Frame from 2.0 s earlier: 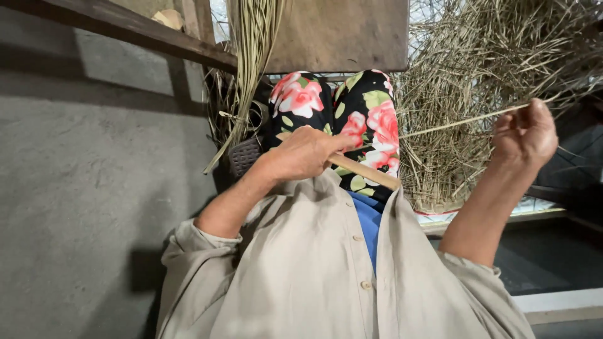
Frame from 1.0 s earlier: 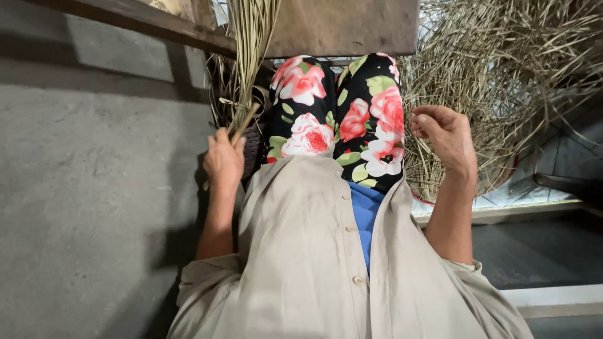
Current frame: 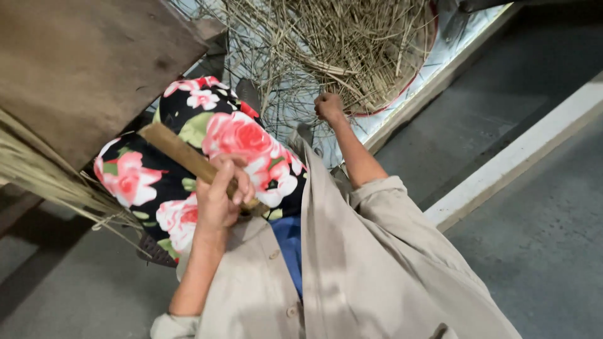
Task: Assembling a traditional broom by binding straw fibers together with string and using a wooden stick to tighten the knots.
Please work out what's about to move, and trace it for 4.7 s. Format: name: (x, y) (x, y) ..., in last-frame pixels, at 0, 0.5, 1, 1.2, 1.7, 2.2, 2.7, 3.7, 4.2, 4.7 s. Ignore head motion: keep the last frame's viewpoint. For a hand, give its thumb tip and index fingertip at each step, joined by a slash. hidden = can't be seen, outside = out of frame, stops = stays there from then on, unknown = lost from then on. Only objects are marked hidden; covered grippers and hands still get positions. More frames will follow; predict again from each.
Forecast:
flat wooden stick: (203, 169) (207, 164) (211, 161) (208, 156) (206, 161) (204, 152) (215, 162) (154, 200) outside outside
long thin straw strand: hidden hidden hidden hidden hidden hidden hidden (237, 196) (207, 279) (182, 228)
left hand: (230, 164)/(245, 159) (244, 161)/(252, 159) (251, 161)/(261, 162) (249, 162)/(259, 159) (243, 159)/(249, 155) (246, 153)/(253, 149) (254, 161)/(261, 160) (216, 183)/(206, 180) (198, 313)/(201, 318) outside
right hand: (317, 102)/(314, 103) (282, 84)/(279, 75) (282, 84)/(283, 74) (298, 80)/(298, 76) (331, 60)/(327, 56) (288, 81)/(285, 65) (293, 76)/(292, 75) (254, 195)/(249, 190) (232, 259)/(214, 248) (348, 112)/(346, 118)

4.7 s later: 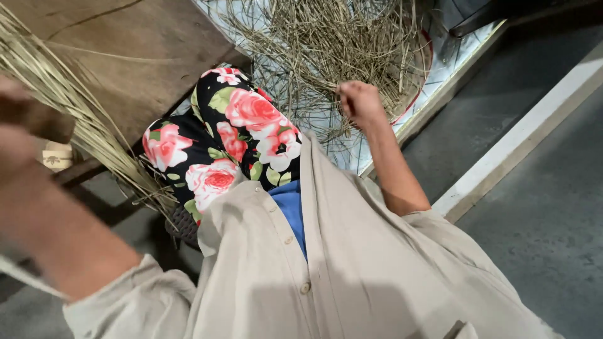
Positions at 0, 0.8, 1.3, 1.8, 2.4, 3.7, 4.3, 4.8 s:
flat wooden stick: (33, 118) (98, 80) (230, 142) (191, 114) (151, 85) (163, 99) (257, 126) (257, 98)
long thin straw strand: (202, 134) (182, 91) (251, 125) (241, 118) (232, 111) (212, 118) (199, 128) (200, 125)
left hand: (65, 152)/(21, 135) (139, 61)/(136, 74) (256, 162)/(258, 174) unknown
right hand: (339, 87)/(337, 91) (271, 128)/(273, 131) (263, 117)/(257, 126) (325, 84)/(324, 86) (265, 129)/(264, 134) (270, 150)/(267, 149) (275, 147)/(277, 156) (273, 146)/(274, 152)

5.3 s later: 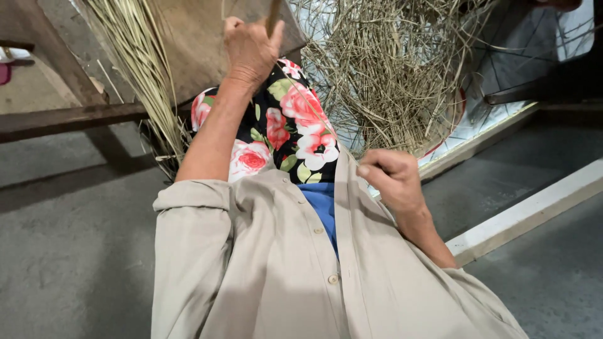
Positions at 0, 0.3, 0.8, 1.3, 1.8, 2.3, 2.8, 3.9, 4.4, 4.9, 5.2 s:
flat wooden stick: (273, 19) (345, 118) (298, 53) (295, 84) (271, 99) (195, 47) (245, 102) (258, 125) (252, 95) (234, 69) (260, 86)
long thin straw strand: (303, 87) (277, 77) (296, 99) (311, 122) (308, 120) (285, 111) (291, 115) (281, 120) (289, 120) (291, 128) (284, 141)
left hand: (285, 23)/(272, 50) (350, 118)/(329, 132) (312, 66)/(297, 75) (309, 90)/(292, 107) (284, 93)/(287, 99) (218, 30)/(220, 50) (265, 94)/(268, 108) (286, 125)/(286, 122) (279, 93)/(280, 91) (252, 57)/(256, 56) (289, 85)/(289, 85)
right hand: (358, 166)/(362, 174) (339, 148)/(343, 158) (340, 186)/(350, 197) (348, 134)/(334, 126) (316, 129)/(315, 131) (318, 151)/(317, 153) (301, 125)/(299, 128) (287, 135)/(287, 143) (299, 141)/(301, 152) (317, 171)/(328, 181) (315, 118)/(311, 122)

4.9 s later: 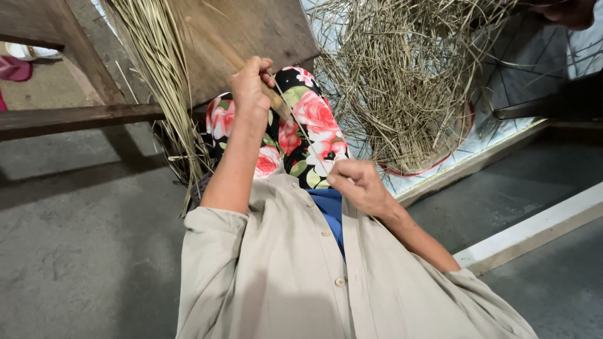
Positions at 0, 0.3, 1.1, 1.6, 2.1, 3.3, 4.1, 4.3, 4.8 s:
flat wooden stick: (251, 75) (276, 93) (254, 71) (296, 108) (336, 89) (311, 75) (349, 123) (310, 77) (298, 70)
long thin straw strand: (303, 134) (296, 146) (305, 135) (314, 133) (330, 138) (339, 142) (330, 162) (331, 152) (241, 70)
left hand: (269, 64)/(272, 63) (304, 92)/(303, 92) (276, 65)/(278, 65) (323, 103)/(315, 109) (348, 84)/(334, 104) (319, 68)/(312, 64) (358, 125)/(338, 133) (323, 78)/(313, 93) (309, 66)/(301, 93)
right hand: (328, 177)/(338, 187) (329, 125)/(324, 129) (312, 142)/(311, 150) (323, 136)/(324, 143) (332, 142)/(337, 152) (346, 140)/(341, 145) (338, 149)/(339, 160) (339, 168)/(343, 175) (401, 141)/(388, 104)

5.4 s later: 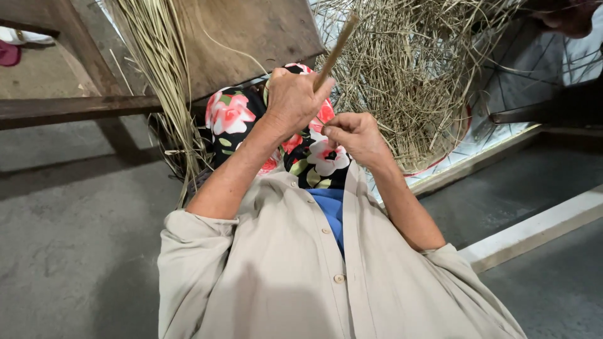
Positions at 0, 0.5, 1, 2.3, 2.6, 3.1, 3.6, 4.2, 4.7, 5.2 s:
flat wooden stick: (320, 80) (324, 77) (261, 12) (290, 87) (346, 101) (348, 102) (286, 67) (324, 101) (313, 91) (301, 85)
long thin straw strand: (262, 68) (272, 69) (301, 89) (325, 129) (287, 104) (281, 110) (274, 93) (266, 72) (278, 77) (260, 72)
left hand: (340, 85)/(318, 99) (334, 79)/(316, 90) (272, 14)/(263, 38) (305, 83)/(304, 100) (334, 109)/(314, 112) (341, 114)/(333, 122) (299, 73)/(286, 93) (333, 108)/(315, 114) (328, 93)/(316, 110) (316, 89)/(300, 113)
right hand: (324, 131)/(323, 130) (334, 141)/(331, 145) (364, 166)/(361, 171) (345, 157)/(342, 160) (344, 157)/(341, 163) (348, 158)/(345, 164) (383, 148)/(390, 131) (309, 128)/(310, 139) (332, 133)/(329, 135) (357, 124)/(345, 117)

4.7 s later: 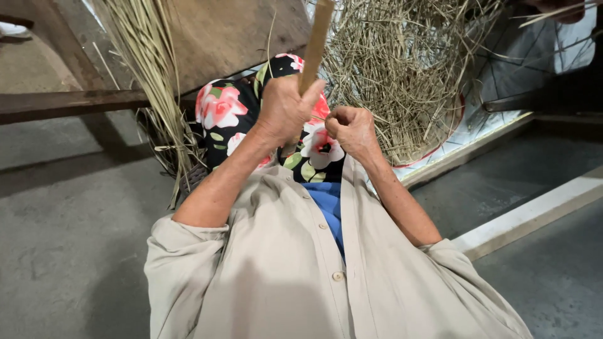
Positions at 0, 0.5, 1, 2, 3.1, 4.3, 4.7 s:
flat wooden stick: (307, 80) (294, 73) (317, 80) (338, 148) (339, 126) (339, 143) (292, 84)
long thin straw strand: (270, 66) (251, 60) (314, 117) (282, 96) (278, 90) (278, 99) (325, 122)
left hand: (323, 82)/(310, 100) (310, 77)/(294, 103) (327, 77)/(310, 87) (348, 155)/(353, 119) (356, 134)/(342, 158) (351, 137)/(361, 116) (303, 70)/(295, 63)
right hand: (327, 123)/(324, 126) (353, 114)/(340, 106) (321, 128)/(320, 137) (346, 133)/(346, 137) (332, 149)/(329, 154) (355, 139)/(357, 149) (342, 145)/(340, 151)

